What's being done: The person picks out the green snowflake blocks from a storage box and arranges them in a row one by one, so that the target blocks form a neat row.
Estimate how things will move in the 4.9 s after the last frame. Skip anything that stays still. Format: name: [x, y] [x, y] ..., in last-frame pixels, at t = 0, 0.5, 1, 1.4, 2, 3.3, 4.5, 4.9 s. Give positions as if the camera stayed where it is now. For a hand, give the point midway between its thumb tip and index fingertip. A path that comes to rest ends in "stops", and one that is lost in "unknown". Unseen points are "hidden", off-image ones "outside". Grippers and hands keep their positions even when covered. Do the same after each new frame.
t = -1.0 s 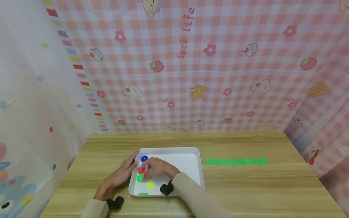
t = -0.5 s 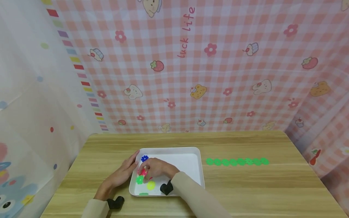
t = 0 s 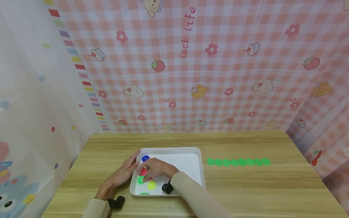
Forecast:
green snowflake block: [141, 180] [143, 181] [144, 181] [146, 180] [158, 170] [214, 151] [271, 157] [275, 161]
right hand: [142, 175] [145, 176] [146, 175] [147, 174] [158, 165] [213, 147] [267, 152] [270, 156]

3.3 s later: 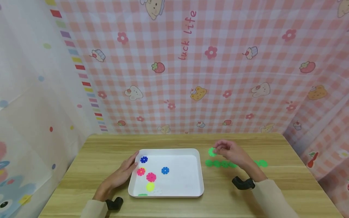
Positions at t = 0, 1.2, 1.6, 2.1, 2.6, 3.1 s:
green snowflake block: [213, 152] [269, 158] [272, 162] stops
right hand: [211, 148] [264, 153] [268, 158] stops

